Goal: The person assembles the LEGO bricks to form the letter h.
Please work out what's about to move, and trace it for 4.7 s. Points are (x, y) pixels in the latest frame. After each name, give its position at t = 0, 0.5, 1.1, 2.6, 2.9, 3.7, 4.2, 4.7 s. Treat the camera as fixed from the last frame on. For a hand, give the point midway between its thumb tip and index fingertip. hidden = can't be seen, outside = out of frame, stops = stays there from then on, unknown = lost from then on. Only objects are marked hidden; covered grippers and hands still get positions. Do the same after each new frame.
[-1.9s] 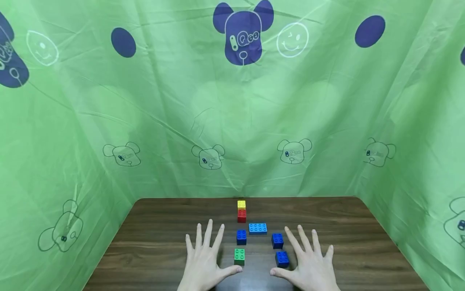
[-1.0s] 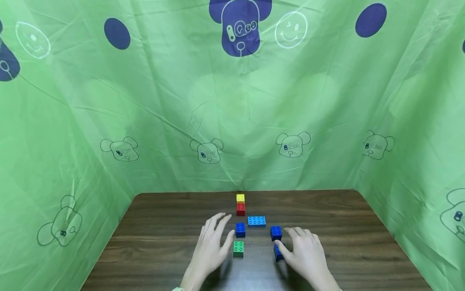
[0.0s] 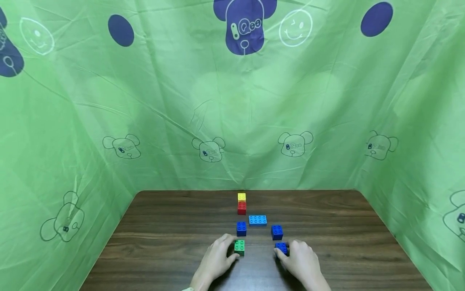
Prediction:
green square brick: (240, 247) (247, 259) (248, 267) stops
dark blue square brick: (281, 249) (281, 249) (281, 249) (278, 250) (273, 248) (264, 235) (255, 238) (251, 254)
left hand: (238, 249) (247, 262) (249, 270) stops
right hand: (281, 256) (282, 256) (280, 254) (277, 251) (272, 248) (265, 235) (255, 239) (248, 256)

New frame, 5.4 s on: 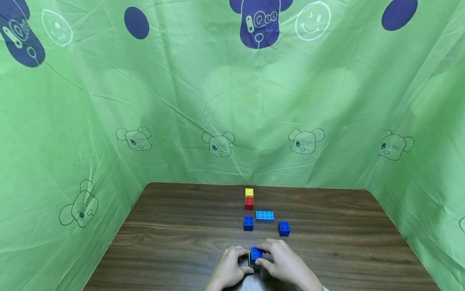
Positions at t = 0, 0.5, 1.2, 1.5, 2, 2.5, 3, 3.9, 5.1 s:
green square brick: (253, 264) (253, 265) (253, 265) (253, 266) (253, 266) (253, 265) (231, 265) (209, 238) hidden
dark blue square brick: (256, 255) (256, 255) (254, 256) (255, 255) (254, 255) (254, 256) (231, 256) (208, 229) hidden
left hand: (253, 265) (253, 265) (253, 265) (253, 266) (254, 265) (255, 265) (230, 260) (207, 234) (229, 210)
right hand: (253, 258) (253, 258) (251, 260) (251, 259) (252, 260) (251, 260) (271, 231) (284, 228) (285, 229)

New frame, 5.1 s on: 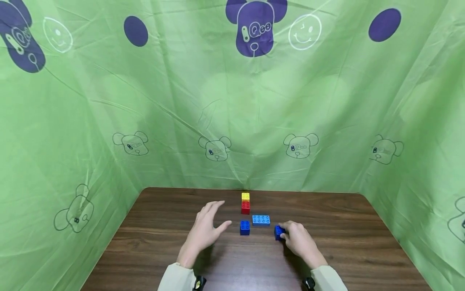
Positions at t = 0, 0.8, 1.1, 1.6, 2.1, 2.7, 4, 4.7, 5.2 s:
dark blue square brick: (245, 228) (245, 228) (245, 228) (246, 227) (245, 227) (247, 230) (266, 262) stops
left hand: (226, 213) (248, 222) (246, 226) (246, 227) (247, 227) (249, 230) (268, 266) stops

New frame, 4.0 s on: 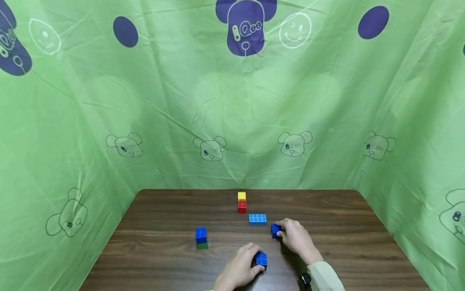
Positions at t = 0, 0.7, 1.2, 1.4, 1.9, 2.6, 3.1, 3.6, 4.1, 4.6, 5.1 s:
dark blue square brick: (275, 230) (276, 231) (277, 232) (276, 234) (271, 236) (265, 245) (264, 252) stops
right hand: (276, 230) (276, 230) (277, 232) (277, 233) (272, 236) (265, 247) (262, 253) (261, 257) stops

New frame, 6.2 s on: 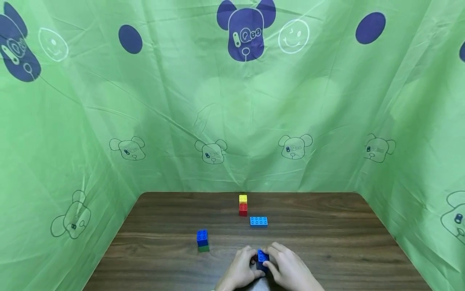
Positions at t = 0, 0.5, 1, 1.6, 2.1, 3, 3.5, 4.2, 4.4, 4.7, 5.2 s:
green square brick: (203, 248) (203, 248) (203, 248) (203, 248) (204, 248) (220, 246) (242, 252) (247, 254) stops
dark blue square brick: (203, 238) (203, 238) (203, 238) (203, 238) (202, 237) (219, 234) (240, 239) (246, 242) stops
dark blue square brick: (262, 268) (261, 268) (262, 269) (262, 268) (261, 268) (275, 250) stops
dark blue square brick: (263, 257) (263, 257) (263, 258) (262, 257) (263, 258) (277, 240) stops
left hand: (262, 272) (247, 251) (214, 227) (207, 235) (204, 238) (221, 234) (243, 240) (249, 243) stops
right hand: (263, 262) (263, 261) (263, 262) (263, 262) (262, 260) (277, 241) stops

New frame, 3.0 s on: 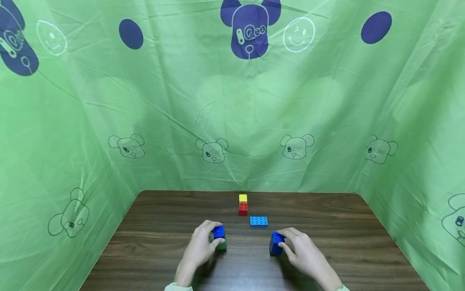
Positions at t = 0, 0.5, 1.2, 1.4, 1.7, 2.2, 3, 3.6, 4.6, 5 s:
green square brick: (221, 247) (242, 252) (248, 254) (247, 255) (247, 256) (247, 256) (247, 256) hidden hidden hidden
dark blue square brick: (219, 234) (241, 239) (247, 242) stops
left hand: (221, 234) (243, 240) (250, 244) (250, 245) stops
right hand: (277, 242) (278, 243) (278, 244) (278, 244) (277, 244) (277, 244) (264, 202) (255, 207) (260, 225) (261, 226)

